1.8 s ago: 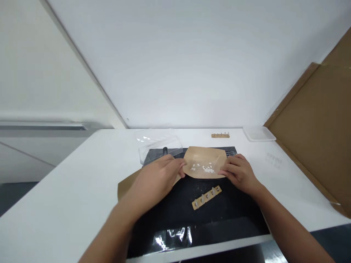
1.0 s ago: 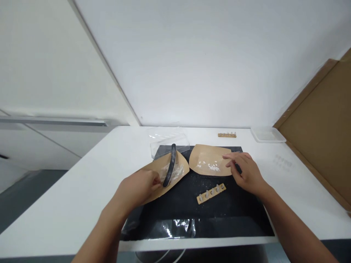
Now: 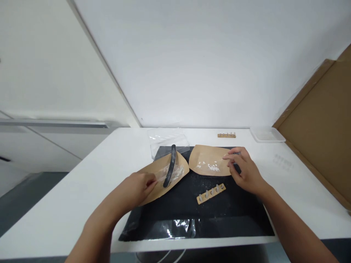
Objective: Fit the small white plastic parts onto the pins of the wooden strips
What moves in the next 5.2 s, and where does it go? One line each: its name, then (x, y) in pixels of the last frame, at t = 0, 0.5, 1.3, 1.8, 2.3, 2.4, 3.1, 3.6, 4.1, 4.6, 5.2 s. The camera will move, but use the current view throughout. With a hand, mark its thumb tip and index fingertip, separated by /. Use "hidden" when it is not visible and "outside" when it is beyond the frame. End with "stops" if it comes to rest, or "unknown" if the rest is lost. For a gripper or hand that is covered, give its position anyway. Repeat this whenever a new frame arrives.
small translucent plastic nail tip: hidden hidden hidden hidden (163, 170) (165, 171) (216, 174) (218, 172) (218, 169) stops
left hand: (157, 182)/(150, 192) (156, 174)/(151, 181) (151, 176)/(150, 182) (158, 171)/(156, 175) (160, 168)/(154, 177) (164, 170)/(161, 176) (216, 175)/(216, 179) (218, 173)/(219, 176) (217, 166)/(215, 170) (211, 171)/(217, 168) (213, 172)/(218, 170)
right hand: (230, 164)/(224, 158) (229, 166)/(222, 161) (226, 169)/(219, 166) (224, 173)/(217, 170) (224, 173)/(217, 170) (224, 173)/(217, 171) (217, 177)/(215, 173) (219, 174)/(217, 173) (220, 168)/(217, 168) (218, 168)/(218, 174) (218, 170)/(220, 177)

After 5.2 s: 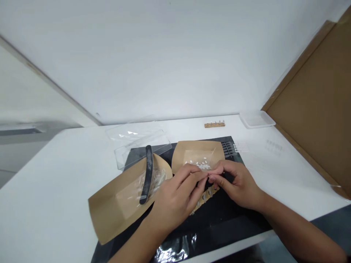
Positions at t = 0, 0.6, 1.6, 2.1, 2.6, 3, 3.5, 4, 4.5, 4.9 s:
black curved nail file: (149, 175) (149, 175) (149, 166) (149, 166) (170, 153) (198, 162) (202, 159) (200, 163) (203, 165) (201, 166)
small translucent plastic nail tip: (208, 174) (208, 173) (221, 156) (218, 161) (214, 162) (208, 151) (208, 153) (205, 158) (209, 158) (205, 165)
left hand: (203, 180)/(209, 176) (203, 178)/(209, 173) (146, 166)/(136, 167) (150, 171)/(142, 173) (169, 159)/(170, 164) (205, 163)/(206, 168) (206, 164)/(208, 167) (201, 166)/(204, 178) (203, 167)/(206, 181) (202, 168)/(205, 178)
right hand: (210, 176)/(212, 183) (209, 174)/(209, 175) (223, 157)/(222, 158) (221, 161)/(220, 164) (218, 165)/(218, 168) (211, 154)/(211, 156) (211, 155)/(211, 156) (209, 159)/(211, 161) (210, 158)/(212, 161) (208, 162)/(210, 168)

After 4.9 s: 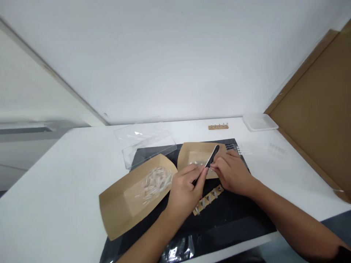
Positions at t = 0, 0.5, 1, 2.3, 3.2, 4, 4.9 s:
small translucent plastic nail tip: (211, 166) (214, 155) (213, 159) (220, 155) (208, 157) (204, 164) (207, 156)
left hand: (208, 169)/(211, 179) (208, 169)/(207, 189) (207, 169)/(208, 186) (204, 167)/(204, 161) (204, 168)/(208, 186) stops
right hand: (214, 163)/(216, 169) (215, 157)/(217, 164) (214, 158)/(219, 166) (221, 156)/(224, 160) (212, 157)/(214, 163) (210, 158)/(212, 165) (209, 158)/(211, 165)

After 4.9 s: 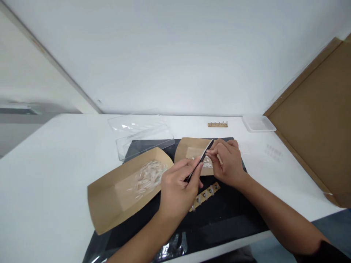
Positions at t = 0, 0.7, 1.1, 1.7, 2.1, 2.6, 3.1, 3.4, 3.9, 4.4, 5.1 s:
black curved nail file: (200, 161) (200, 162) (199, 162) (200, 160) (201, 161) (201, 161) (205, 163) (200, 161) (139, 164) (124, 185) (124, 185)
small translucent plastic nail tip: (206, 153) (206, 153) (204, 158) (207, 152) (205, 159) (215, 156) (213, 158) (214, 160) (211, 163) (210, 169) (211, 173)
left hand: (201, 164)/(204, 183) (201, 165)/(204, 182) (201, 164)/(205, 179) (204, 165)/(207, 176) (204, 166)/(209, 165) (204, 165)/(203, 160) (207, 169)/(210, 163) (200, 164)/(190, 144) (146, 176)/(147, 160) (196, 170)/(197, 166) (211, 170)/(212, 176)
right hand: (208, 154)/(210, 161) (208, 154)/(210, 161) (208, 154)/(211, 161) (210, 153)/(212, 161) (210, 155)/(213, 164) (217, 155)/(218, 159) (218, 157)/(218, 162) (218, 157)/(218, 161) (212, 163)/(215, 165) (213, 168)/(217, 172) (216, 169)/(221, 183)

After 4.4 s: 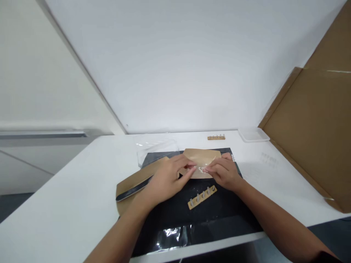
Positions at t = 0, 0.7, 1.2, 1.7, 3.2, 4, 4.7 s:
left hand: (192, 168)/(194, 168) (203, 168)/(205, 174) (202, 167)/(202, 176) (199, 162)/(198, 176) (200, 163)/(199, 173) (204, 168)/(200, 181) (197, 159)/(193, 173)
right hand: (206, 168)/(210, 172) (208, 169)/(212, 179) (208, 171)/(212, 180) (208, 170)/(211, 178) (208, 170)/(212, 179) (207, 174)/(213, 182) (207, 172)/(210, 176)

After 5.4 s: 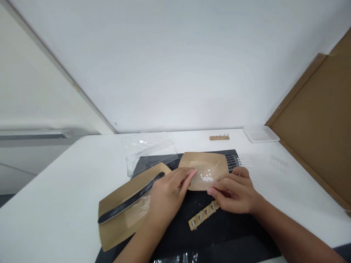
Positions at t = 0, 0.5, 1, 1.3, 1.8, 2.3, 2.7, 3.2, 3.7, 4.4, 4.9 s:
small translucent plastic nail tip: (209, 192) (209, 185) (210, 183) (210, 186) (214, 193) (217, 203) (225, 204) (220, 200) (219, 199) (222, 200) hidden
left hand: (194, 174)/(195, 173) (205, 180)/(210, 178) (210, 184)/(211, 182) (211, 186)/(212, 183) (217, 188)/(205, 188) (220, 196)/(205, 198) (214, 192)/(208, 197) (214, 197)/(209, 203) (214, 196)/(210, 203) (220, 206)/(225, 207) (221, 207)/(224, 209)
right hand: (213, 185)/(217, 194) (213, 181)/(216, 192) (215, 182)/(216, 190) (210, 187)/(216, 191) (210, 210)/(213, 186) (214, 212)/(218, 198) (221, 214)/(224, 202) (216, 205)/(219, 197) (216, 201)/(219, 198) (216, 201)/(219, 199) (217, 206)/(219, 198)

